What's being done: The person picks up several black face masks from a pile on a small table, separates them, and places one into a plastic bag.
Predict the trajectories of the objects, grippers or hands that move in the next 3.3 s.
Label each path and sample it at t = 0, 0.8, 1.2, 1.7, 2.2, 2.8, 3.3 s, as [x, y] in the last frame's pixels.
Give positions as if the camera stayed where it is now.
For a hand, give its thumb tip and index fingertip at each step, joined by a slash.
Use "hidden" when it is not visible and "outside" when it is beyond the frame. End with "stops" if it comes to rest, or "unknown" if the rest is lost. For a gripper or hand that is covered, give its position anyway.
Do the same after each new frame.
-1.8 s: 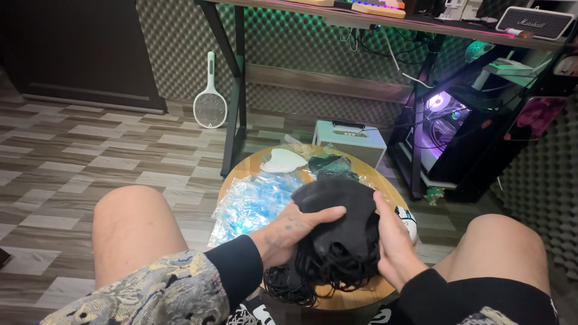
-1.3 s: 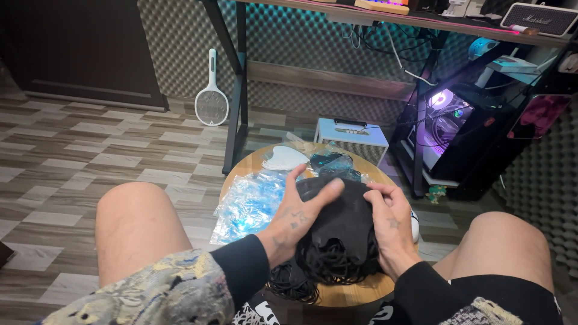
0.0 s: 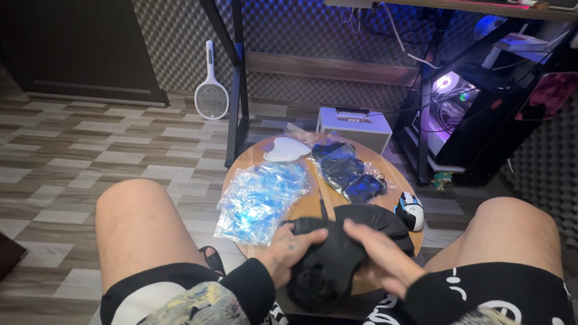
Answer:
stack of black face masks: [384, 227] [384, 227] [384, 227] [370, 232] [381, 240] stops
stack of black face masks: [325, 262] [307, 249] [307, 248] [308, 256] stops
small bunch of black face masks: hidden hidden hidden hidden [385, 206] [347, 215] [308, 247]
left hand: [327, 229]/[309, 228] [305, 242]/[283, 229] [304, 233]/[279, 219] [317, 235]/[298, 219] [343, 206]/[322, 202] [352, 194]/[335, 186] [314, 240]/[274, 237]
right hand: [345, 219]/[336, 230] [318, 232]/[329, 223] [348, 211]/[357, 206] [378, 225]/[400, 216] [394, 200]/[400, 194] [350, 185]/[347, 182] [313, 223]/[314, 218]

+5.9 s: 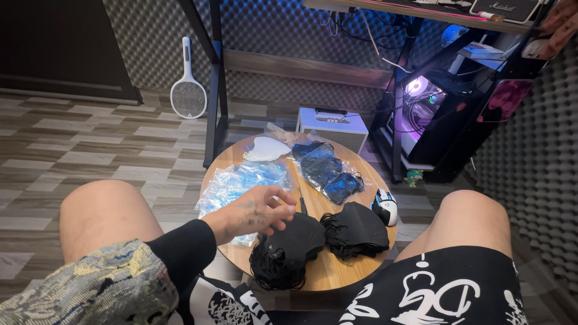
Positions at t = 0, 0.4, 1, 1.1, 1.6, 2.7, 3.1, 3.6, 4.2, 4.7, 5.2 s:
clear plastic bags with blue print: hidden hidden [295, 184] [299, 189] [228, 200] [219, 199] stops
black face mask: hidden hidden hidden hidden hidden hidden hidden [308, 222] [276, 195] [271, 194] [268, 195]
left hand: [294, 210]/[294, 205] [308, 200]/[304, 197] [302, 180]/[312, 195] [289, 185]/[290, 191] [214, 181]/[210, 178] [274, 177]/[273, 170] [283, 200]/[284, 196] [283, 194]/[272, 189] [274, 184]/[270, 187] [264, 187]/[269, 183] [260, 188]/[265, 184]

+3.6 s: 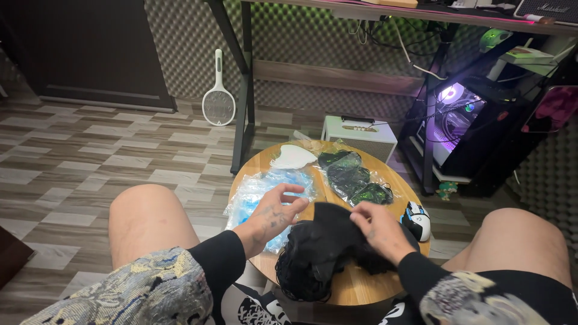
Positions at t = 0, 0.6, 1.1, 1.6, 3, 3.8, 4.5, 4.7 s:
black face mask: [334, 227] [304, 198] [299, 197] [296, 198] [316, 207] [303, 193] [299, 192] [297, 192]
black face mask: hidden hidden hidden [326, 235] [318, 209] hidden hidden hidden
left hand: [311, 198]/[300, 192] [303, 188]/[298, 190] [293, 190]/[297, 186] [289, 190]/[293, 188] [294, 176]/[306, 178] [296, 184]/[301, 195] [287, 182]/[295, 189] [285, 182]/[293, 187]
right hand: [352, 215]/[349, 214] [335, 214]/[338, 208] [332, 240]/[341, 231] [342, 229]/[352, 233] [339, 189]/[331, 185] [344, 200]/[340, 209] [342, 230]/[348, 233] [354, 217]/[352, 216]

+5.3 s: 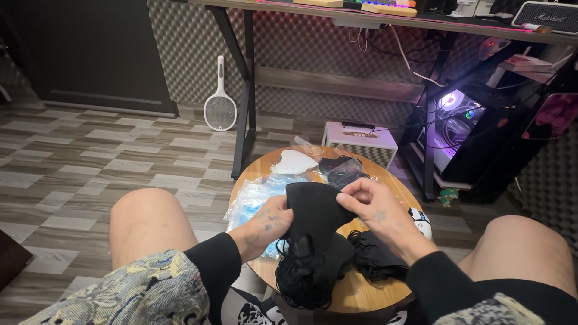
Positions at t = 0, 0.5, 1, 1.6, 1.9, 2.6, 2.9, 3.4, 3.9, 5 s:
black face mask: [314, 209] [316, 207] [328, 210] [322, 212] [309, 200] [305, 196] [298, 194] [310, 203] [319, 207] [326, 209]
black face mask: hidden hidden hidden hidden hidden [323, 246] [353, 219] [320, 203] [320, 207] hidden
left hand: [317, 197]/[316, 212] [296, 158]/[318, 191] [298, 170]/[310, 174] [315, 184]/[326, 203] [303, 192]/[299, 202] [296, 187]/[299, 198] [289, 185]/[294, 192] [317, 189]/[314, 206] [302, 166]/[311, 193] [306, 172]/[328, 194]
right hand: [339, 197]/[341, 192] [342, 196]/[350, 191] [350, 193]/[339, 191] [347, 191]/[333, 194] [349, 196]/[341, 213] [339, 241]/[349, 245] [374, 217]/[372, 218] [345, 190]/[343, 184] [344, 196]/[347, 209] [348, 195]/[337, 196]

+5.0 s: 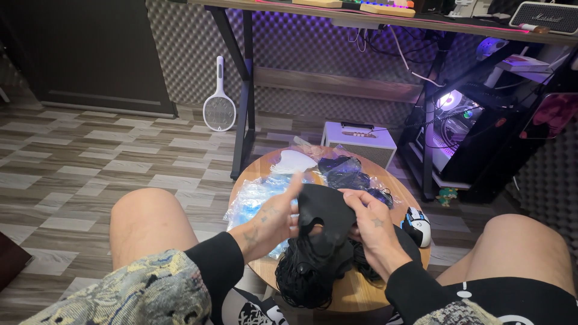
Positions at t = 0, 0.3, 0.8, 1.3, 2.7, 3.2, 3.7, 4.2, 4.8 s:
black face mask: [325, 210] [315, 203] [308, 197] [307, 197] [315, 209] [319, 210] [326, 212] [321, 218] [312, 201]
black face mask: hidden hidden hidden [326, 246] [321, 209] [320, 211] hidden hidden hidden
left hand: [305, 174]/[327, 196] [307, 197]/[312, 206] [297, 191]/[299, 201] [296, 189]/[293, 201] [322, 197]/[323, 216] [312, 190]/[318, 211] [302, 179]/[316, 181] [312, 185]/[322, 210] [303, 193]/[309, 204]
right hand: [346, 196]/[336, 197] [362, 189]/[340, 199] [329, 247]/[342, 240] [340, 230]/[344, 242] [339, 200]/[344, 199] [341, 193]/[338, 188] [345, 201]/[333, 203] [343, 197]/[330, 201] [328, 245]/[340, 239]

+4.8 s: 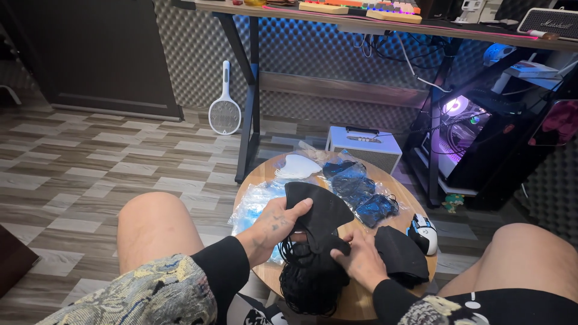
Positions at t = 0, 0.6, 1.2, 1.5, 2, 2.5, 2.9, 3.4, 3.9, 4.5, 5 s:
black face mask: [319, 208] [318, 208] [304, 205] [304, 208] [318, 214] [323, 216] [332, 217] [329, 220] [318, 210] [315, 207] [311, 206]
black face mask: hidden [334, 251] [367, 220] [361, 196] [326, 212] [326, 216] hidden hidden hidden hidden hidden
black face mask: hidden hidden hidden hidden hidden hidden hidden hidden hidden [331, 255] [343, 248]
left hand: [310, 199]/[316, 211] [309, 200]/[315, 211] [298, 194]/[298, 201] [298, 196]/[296, 204] [321, 199]/[322, 213] [320, 184]/[321, 199] [306, 182]/[319, 186] [303, 178]/[326, 203] [305, 198]/[313, 208] [304, 195]/[310, 209] [299, 193]/[307, 203]
right hand: [333, 251]/[345, 245] [346, 240]/[349, 248] [390, 216]/[388, 214] [379, 195]/[378, 192] [343, 203]/[345, 193] [341, 207]/[342, 201] [351, 203]/[340, 201] [346, 204]/[336, 205] [359, 207]/[344, 216] [340, 255]/[353, 245] [359, 234]/[357, 232]

